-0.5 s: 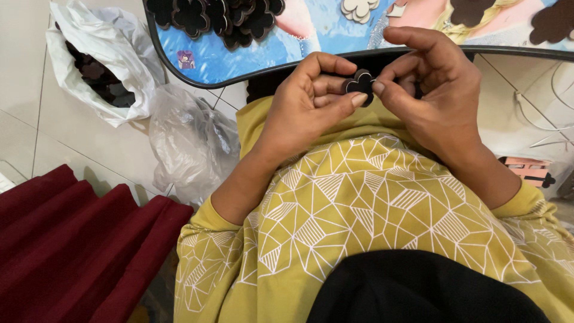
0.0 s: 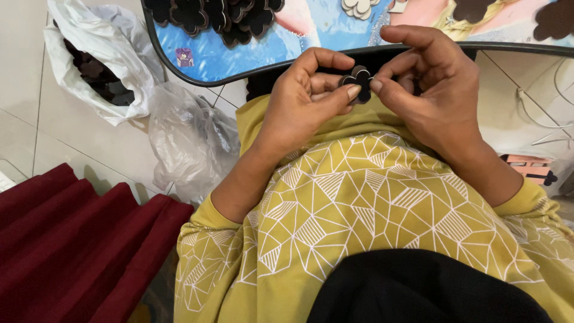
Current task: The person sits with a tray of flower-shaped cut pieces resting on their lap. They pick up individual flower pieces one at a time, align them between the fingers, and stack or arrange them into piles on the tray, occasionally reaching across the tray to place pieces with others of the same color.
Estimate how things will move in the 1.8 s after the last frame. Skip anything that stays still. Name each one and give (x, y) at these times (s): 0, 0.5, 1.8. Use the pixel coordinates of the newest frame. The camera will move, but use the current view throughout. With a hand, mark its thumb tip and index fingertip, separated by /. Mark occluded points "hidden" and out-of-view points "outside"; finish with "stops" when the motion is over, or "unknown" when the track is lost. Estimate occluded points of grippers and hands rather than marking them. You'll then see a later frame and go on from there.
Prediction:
left hand: (353, 91)/(346, 64) (351, 91)/(344, 61) (343, 83)/(333, 43)
right hand: (377, 84)/(390, 40) (375, 88)/(391, 33) (390, 71)/(404, 27)

